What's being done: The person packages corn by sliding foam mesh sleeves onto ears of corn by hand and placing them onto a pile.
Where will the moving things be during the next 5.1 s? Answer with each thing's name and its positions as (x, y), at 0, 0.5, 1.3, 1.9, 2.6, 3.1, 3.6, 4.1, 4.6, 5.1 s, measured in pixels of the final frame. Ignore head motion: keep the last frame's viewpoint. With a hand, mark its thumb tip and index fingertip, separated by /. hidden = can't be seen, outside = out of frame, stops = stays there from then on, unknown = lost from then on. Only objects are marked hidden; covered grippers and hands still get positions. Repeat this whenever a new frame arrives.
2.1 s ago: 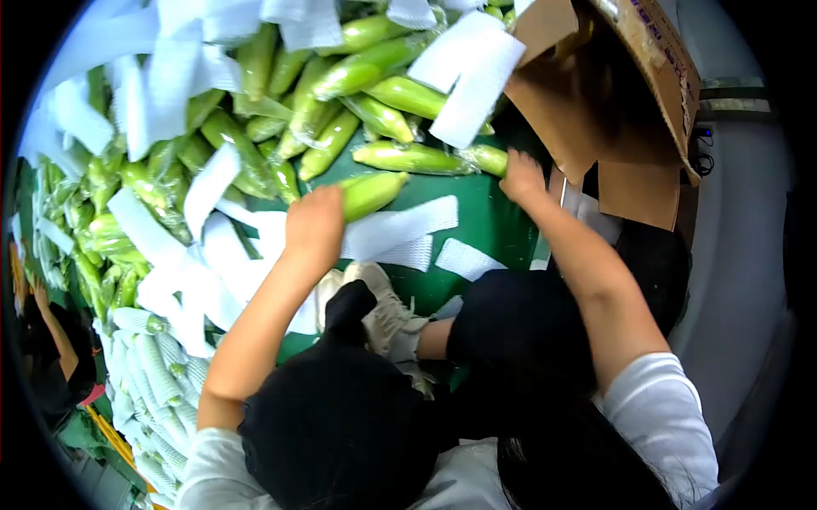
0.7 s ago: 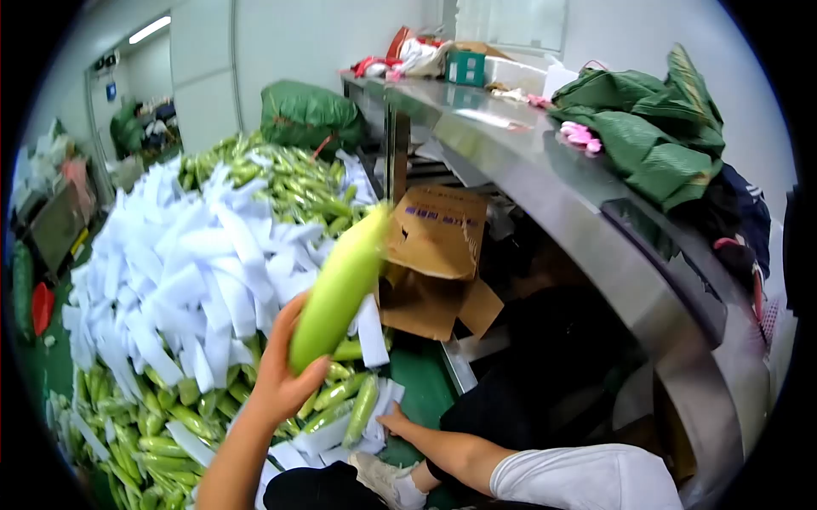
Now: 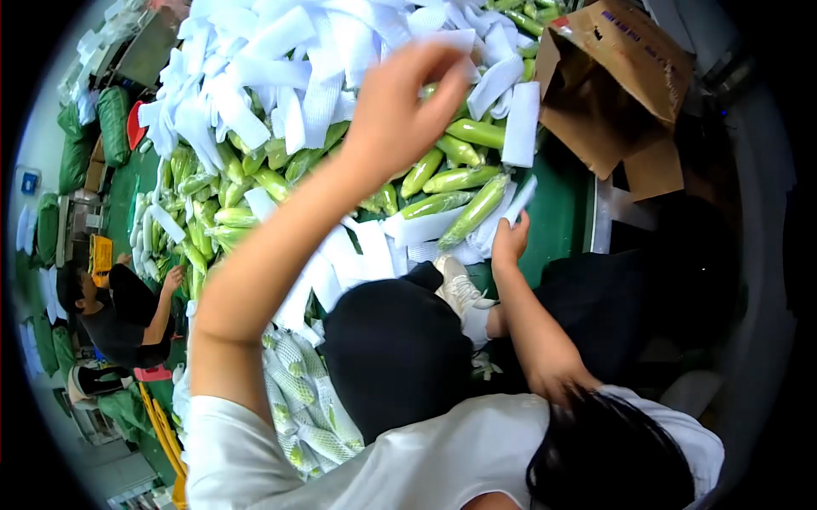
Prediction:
plastic-wrapped ear of corn: (475, 210) (475, 210) (470, 213) (389, 230) (388, 253) (321, 355) hidden hidden hidden hidden
white foam mesh sleeve: (520, 200) (447, 254) (489, 207) (393, 254) (398, 256) (320, 368) hidden hidden hidden hidden
plastic-wrapped ear of corn: (462, 178) (462, 178) (462, 178) (462, 178) (462, 178) (462, 178) (462, 178) (462, 178) (455, 180) (380, 222)
white foam mesh sleeve: hidden hidden hidden hidden (389, 218) (389, 218) (380, 219) (443, 246) (473, 199) (408, 245)
left hand: (499, 87)/(489, 31) (423, 193)/(430, 187) (460, 221)/(454, 225) (364, 206)/(369, 193) (371, 242)/(377, 229) (331, 352)/(334, 317) (359, 457)/(357, 449) (416, 202)/(436, 197) (458, 210)/(460, 205) (378, 226)/(391, 211)
right hand: (503, 221)/(520, 213) (436, 218)/(438, 209) (505, 175)/(504, 167) (434, 230)/(430, 233) (425, 226)/(414, 227) (380, 257)/(382, 248) (378, 216)/(374, 212) (431, 203)/(433, 203) (488, 181)/(489, 168) (414, 235)/(410, 223)

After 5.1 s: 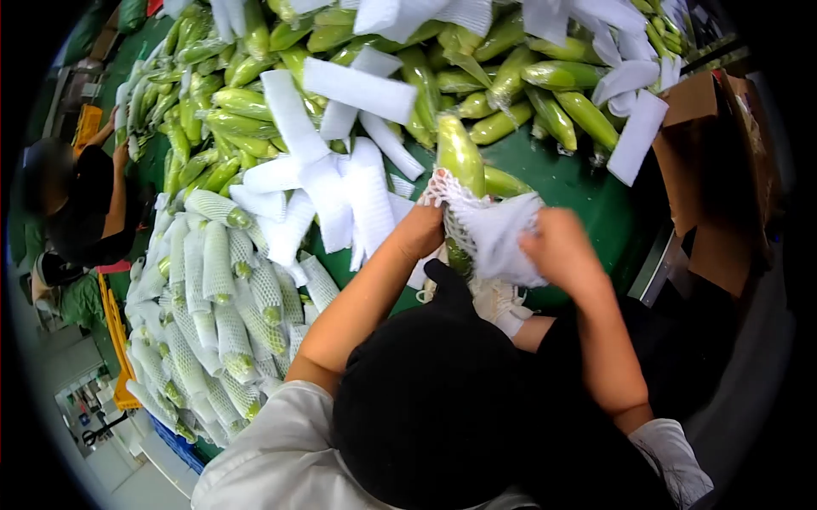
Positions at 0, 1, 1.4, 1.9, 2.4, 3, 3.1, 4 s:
plastic-wrapped ear of corn: (460, 178) (375, 229) (306, 456) hidden hidden hidden hidden hidden
white foam mesh sleeve: (492, 229) (375, 223) (306, 456) hidden hidden hidden hidden hidden
plastic-wrapped ear of corn: (504, 184) (504, 184) (504, 184) (504, 184) (504, 184) (445, 209) (430, 213) hidden
white foam mesh sleeve: (403, 212) (403, 212) (422, 232) (508, 188) (507, 206) (435, 217) (439, 229) hidden
white foam mesh sleeve: (506, 224) (506, 224) (506, 224) (506, 224) hidden hidden hidden (480, 217)
left hand: (458, 186)/(477, 168) (346, 275)/(362, 267) (298, 469)/(287, 454) (473, 97)/(460, 41) (475, 184)/(480, 183) (435, 173)/(449, 177) (414, 178)/(428, 177) (330, 319)/(336, 305)
right hand: (513, 225)/(509, 204) (444, 251)/(445, 244) (431, 191)/(443, 190) (501, 97)/(475, 80) (529, 209)/(534, 212) (503, 215)/(496, 208) (519, 226)/(509, 215) (457, 183)/(449, 167)

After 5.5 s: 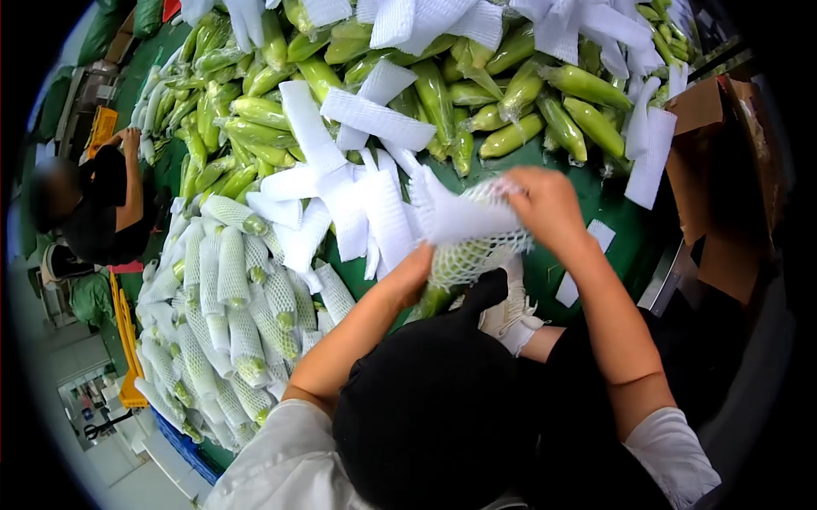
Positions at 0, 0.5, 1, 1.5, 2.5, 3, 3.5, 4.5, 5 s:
white foam mesh sleeve: (466, 223) (427, 237) hidden hidden hidden hidden hidden hidden hidden
plastic-wrapped ear of corn: (453, 265) (425, 230) hidden hidden hidden hidden hidden hidden hidden
white foam mesh sleeve: (585, 261) (585, 261) (564, 252) (740, 294) (595, 79) (475, 210) (342, 313) hidden hidden
plastic-wrapped ear of corn: (595, 127) (595, 127) (595, 127) (595, 127) (576, 72) (454, 244) (334, 319) hidden hidden
white foam mesh sleeve: (651, 157) (651, 157) (651, 157) (651, 157) (651, 157) (651, 157) (601, 218) (564, 214) (503, 143)
plastic-wrapped ear of corn: (563, 127) (563, 127) (563, 127) (563, 127) (563, 127) (563, 127) (563, 127) (563, 127) (533, 172)
left hand: (439, 230)/(467, 244) (420, 259)/(435, 257) (327, 479)/(316, 467) (515, 206)/(518, 131) (506, 93)/(513, 92) (437, 207)/(471, 224) (332, 361)/(316, 342) (544, 148)/(544, 162) (469, 129)/(464, 111)
right hand: (510, 192)/(506, 180) (473, 258)/(473, 243) (577, 207)/(575, 203) (506, 168)/(494, 147) (580, 101)/(598, 57) (482, 203)/(478, 202) (611, 204)/(626, 201) (565, 139)/(557, 141) (528, 150)/(532, 156)

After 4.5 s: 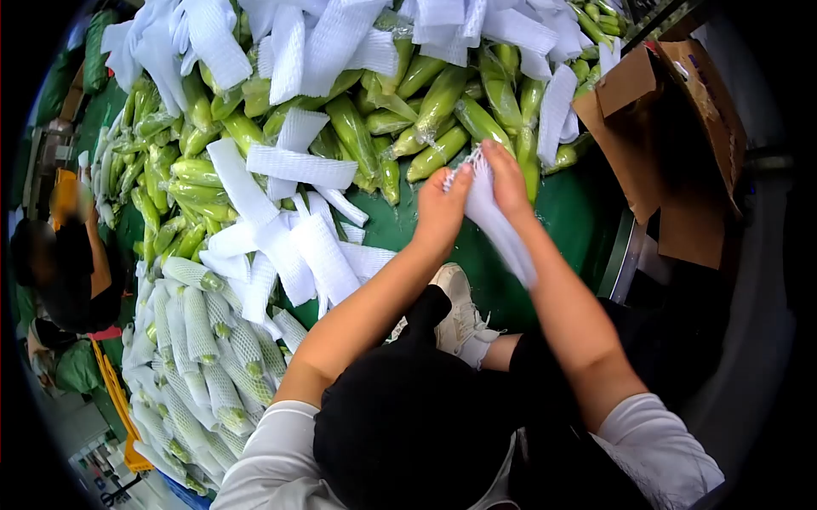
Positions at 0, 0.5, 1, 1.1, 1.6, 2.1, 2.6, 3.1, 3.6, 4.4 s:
white foam mesh sleeve: (498, 223) (426, 164) (410, 231) (414, 243) (300, 345) hidden hidden hidden hidden hidden
plastic-wrapped ear of corn: (483, 125) (460, 187) (403, 283) (405, 281) (300, 343) hidden hidden hidden hidden hidden
white foam mesh sleeve: (557, 112) (557, 112) (557, 112) (557, 112) (555, 112) (348, 284) (472, 232) (487, 192) (412, 230) (281, 458)
plastic-wrapped ear of corn: (527, 159) (527, 159) (527, 159) (527, 159) (527, 159) (527, 159) (527, 159) (526, 160) (406, 270) (288, 455)
left hand: (457, 166)/(461, 180) (380, 163)/(372, 147) (390, 254)/(420, 271) (382, 261)/(411, 270) (281, 388)/(281, 382) (354, 268)/(366, 252) (480, 174)/(476, 179) (459, 190)/(457, 177) (382, 250)/(416, 257) (295, 485)/(277, 479)
right hand: (478, 152)/(471, 155) (450, 167)/(457, 171) (429, 216)/(434, 218) (427, 245)/(430, 246) (538, 159)/(567, 140) (394, 249)/(386, 233) (490, 172)/(488, 173) (507, 191)/(517, 185) (425, 219)/(430, 216) (304, 233)/(304, 221)

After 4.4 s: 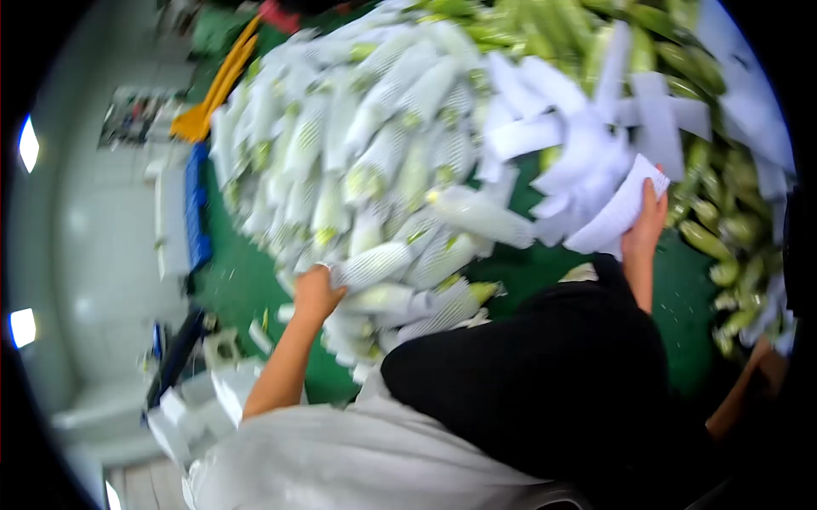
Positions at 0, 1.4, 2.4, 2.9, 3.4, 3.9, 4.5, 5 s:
white foam mesh sleeve: (619, 207) (655, 240) (362, 240) (392, 239) stops
plastic-wrapped ear of corn: hidden (635, 255) (362, 240) (392, 239) stops
white foam mesh sleeve: hidden (659, 174) (639, 175) (679, 232) (701, 262) (699, 234) (656, 233) (655, 252)
plastic-wrapped ear of corn: (744, 229) (744, 229) (744, 229) (744, 229) (744, 229) (737, 246) (633, 237) (651, 244)
left hand: (343, 294)/(331, 270) (650, 222)/(655, 247) (340, 266)/(333, 243) (714, 194)/(720, 186) (710, 192)/(710, 205) (681, 200)/(680, 188) (649, 215)/(660, 237) (604, 225)/(594, 187)
right hand: (648, 178)/(647, 167) (704, 255)/(704, 251) (617, 148)/(627, 158) (714, 220)/(709, 195) (711, 275)/(716, 259) (724, 259)/(749, 241) (650, 254)/(653, 240) (657, 244)/(669, 224)

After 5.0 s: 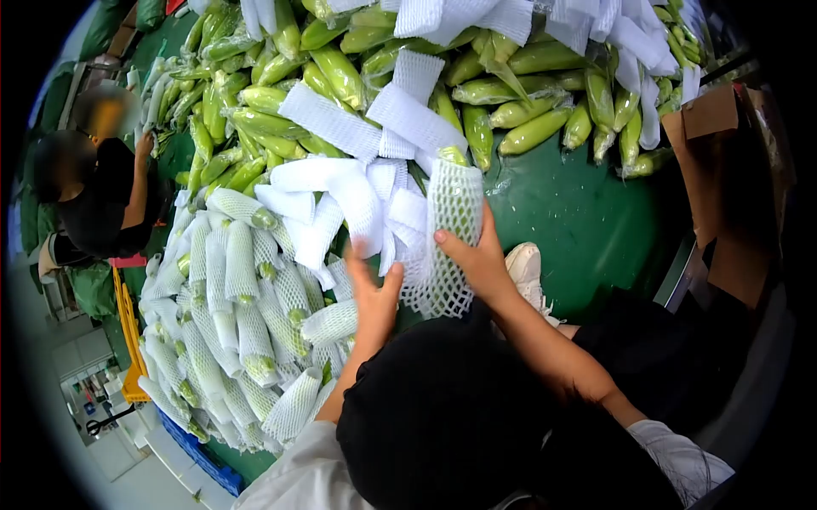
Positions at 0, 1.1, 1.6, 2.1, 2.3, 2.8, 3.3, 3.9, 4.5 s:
white foam mesh sleeve: (415, 124) (417, 214) (488, 170) (429, 147) (409, 212) (455, 240) (275, 379) hidden hidden
plastic-wrapped ear of corn: hidden hidden hidden (467, 102) (463, 184) (454, 241) (274, 379) hidden hidden
white foam mesh sleeve: (414, 76) (414, 76) (414, 76) (414, 76) (414, 76) (414, 76) (387, 169) (491, 193) (458, 187)
plastic-wrapped ear of corn: (479, 135) (479, 135) (479, 135) (479, 135) (479, 135) (479, 135) (479, 135) (479, 135) (462, 134)
left hand: (396, 260)/(370, 236) (332, 303)/(283, 257) (453, 142)/(465, 146) (416, 163)/(404, 148) (422, 199)/(446, 197) (416, 258)/(443, 250) (256, 414)/(232, 411) (482, 170)/(490, 174) (432, 159)/(429, 151)
right hand: (437, 235)/(451, 192) (384, 188)/(350, 162) (498, 148)/(490, 151) (463, 127)/(466, 91) (444, 198)/(454, 166) (473, 261)/(468, 253) (433, 96)/(436, 89) (524, 156)/(515, 154) (480, 206)/(471, 192)

